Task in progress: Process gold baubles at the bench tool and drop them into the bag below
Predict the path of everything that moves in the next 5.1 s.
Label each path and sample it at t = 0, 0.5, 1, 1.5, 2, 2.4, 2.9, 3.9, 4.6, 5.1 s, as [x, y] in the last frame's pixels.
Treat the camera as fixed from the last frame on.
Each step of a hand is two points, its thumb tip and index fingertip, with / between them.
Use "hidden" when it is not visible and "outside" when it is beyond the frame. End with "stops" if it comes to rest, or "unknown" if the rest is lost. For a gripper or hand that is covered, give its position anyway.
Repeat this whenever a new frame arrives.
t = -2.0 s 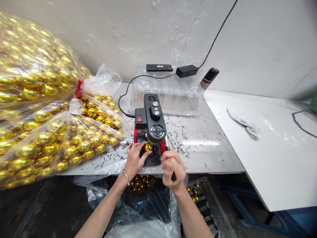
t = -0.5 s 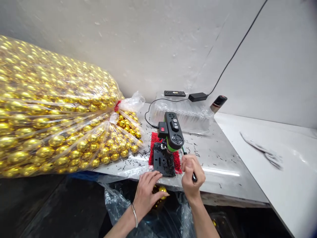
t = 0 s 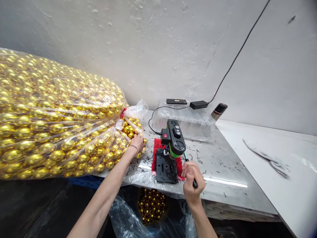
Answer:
black drill press lever handle: [194, 180] [193, 181] [193, 181] [193, 181] [193, 182] [188, 184] [198, 178] [194, 180] [194, 183] [188, 184]
shiny gold bauble: hidden hidden [150, 157] [165, 162] [167, 165] [168, 166] [166, 165] hidden hidden hidden
shiny gold bauble: hidden hidden [145, 167] hidden hidden hidden hidden [158, 171] [169, 165] [168, 165]
right hand: [189, 169]/[185, 179] [188, 170]/[184, 179] [188, 170]/[183, 180] [188, 170]/[183, 180] [188, 172]/[183, 180] [186, 177]/[179, 180] [192, 167]/[186, 176] [189, 169]/[184, 179] [188, 171]/[183, 179] [185, 177]/[179, 181]

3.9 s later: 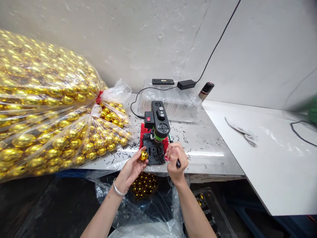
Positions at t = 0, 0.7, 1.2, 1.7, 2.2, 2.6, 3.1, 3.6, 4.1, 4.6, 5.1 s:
shiny gold bauble: [144, 156] [155, 148] [155, 148] [155, 148] [149, 185] hidden hidden hidden hidden hidden hidden
shiny gold bauble: hidden hidden hidden hidden hidden hidden hidden [121, 123] [140, 151] [149, 149] [151, 149]
left hand: [144, 152]/[146, 148] [156, 150]/[155, 144] [157, 151]/[155, 145] [157, 150]/[155, 144] [145, 161]/[142, 149] [135, 136]/[131, 132] [134, 136]/[131, 130] [128, 122]/[126, 122] [139, 145]/[142, 148] [153, 150]/[152, 145] [152, 152]/[153, 145]
right hand: [173, 150]/[168, 161] [172, 153]/[167, 160] [170, 159]/[164, 162] [170, 156]/[165, 162] [174, 149]/[169, 160] [173, 150]/[168, 160] [173, 151]/[168, 160] [173, 151]/[167, 160] stops

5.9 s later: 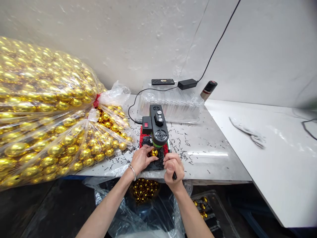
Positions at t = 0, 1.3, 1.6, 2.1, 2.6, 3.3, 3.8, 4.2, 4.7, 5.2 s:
shiny gold bauble: hidden [135, 206] [141, 196] [143, 159] [145, 152] [153, 154] [154, 152] [155, 152] [155, 152] [152, 192]
left hand: [157, 156]/[155, 151] [149, 186]/[146, 197] [145, 191]/[148, 183] [147, 158]/[146, 153] [144, 149]/[146, 147] [155, 156]/[155, 149] [156, 155]/[155, 149] [156, 156]/[154, 149] [157, 155]/[155, 148] [147, 175]/[146, 165]
right hand: [170, 163]/[165, 170] [172, 158]/[168, 170] [172, 158]/[168, 170] [171, 160]/[167, 170] [172, 159]/[167, 169] [171, 161]/[166, 170] [170, 162]/[166, 170] [169, 167]/[164, 170] [169, 163]/[165, 169] [173, 155]/[168, 166]

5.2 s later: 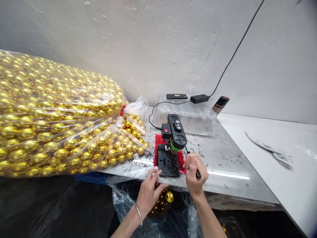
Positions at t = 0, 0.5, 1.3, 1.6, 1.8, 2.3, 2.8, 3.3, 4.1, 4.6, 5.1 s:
black drill press lever handle: [197, 172] [195, 172] [194, 172] [194, 174] [194, 174] [189, 177] [184, 176] [198, 169] [195, 172] [195, 174] [190, 177]
shiny gold bauble: hidden hidden [155, 155] [166, 158] [167, 159] [169, 160] [169, 160] [168, 176] hidden hidden hidden
shiny gold bauble: hidden hidden [148, 163] hidden hidden hidden hidden [157, 180] [161, 163] [168, 159] [169, 159]
left hand: [163, 180]/[162, 170] [147, 148]/[146, 145] [157, 155]/[157, 149] [168, 160]/[166, 153] [168, 161]/[167, 154] [170, 164]/[169, 155] [170, 164]/[169, 155] [171, 181]/[168, 176] [165, 163]/[163, 159] [171, 161]/[169, 155] [172, 162]/[170, 156]
right hand: [191, 160]/[187, 169] [190, 162]/[185, 171] [190, 163]/[184, 172] [190, 163]/[184, 173] [189, 164]/[184, 173] [187, 168]/[181, 174] [184, 171]/[179, 174] [193, 157]/[189, 168] [191, 161]/[186, 171] [189, 163]/[185, 172] [187, 169]/[182, 174]

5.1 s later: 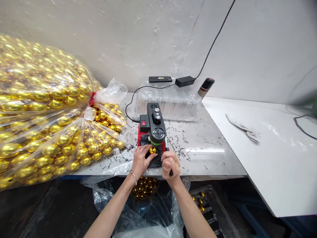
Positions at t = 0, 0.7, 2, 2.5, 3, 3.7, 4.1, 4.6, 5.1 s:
black drill press lever handle: [170, 170] [180, 161] [173, 168] stops
shiny gold bauble: hidden hidden hidden [139, 151] [141, 155] [142, 155] [144, 151] [151, 149] [152, 151]
shiny gold bauble: hidden hidden hidden [131, 162] [135, 167] [134, 165] [139, 163] hidden hidden
left hand: [155, 153]/[154, 147] [155, 159]/[153, 151] [124, 128]/[123, 124] [135, 151]/[140, 146] [144, 157]/[144, 149] [140, 153]/[142, 149] [148, 152]/[146, 146] [154, 152]/[151, 144] [154, 153]/[154, 146]
right hand: [167, 163]/[162, 167] [173, 152]/[168, 163] [169, 156]/[165, 167] [169, 155]/[165, 167] [169, 156]/[165, 166] stops

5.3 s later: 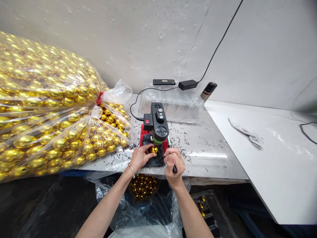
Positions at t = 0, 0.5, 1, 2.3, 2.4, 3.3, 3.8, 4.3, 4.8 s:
black drill press lever handle: [174, 166] [166, 166] [178, 163] [175, 165] [175, 165] [169, 167] [176, 163] stops
shiny gold bauble: [155, 150] [155, 150] [153, 173] hidden hidden hidden hidden hidden hidden
shiny gold bauble: hidden hidden hidden [152, 148] [154, 148] [155, 149] [150, 186] hidden hidden
left hand: [156, 153]/[154, 146] [156, 153]/[155, 146] [155, 174]/[154, 169] [155, 151]/[153, 145] [155, 151]/[154, 145] [156, 153]/[155, 146] [154, 193]/[153, 179] [131, 129]/[129, 125] [130, 129]/[126, 126]
right hand: [170, 157]/[165, 165] [166, 162]/[161, 165] [173, 150]/[170, 162] [171, 155]/[166, 164] [171, 155]/[166, 164] [167, 161]/[163, 165] [173, 153]/[168, 163] stops

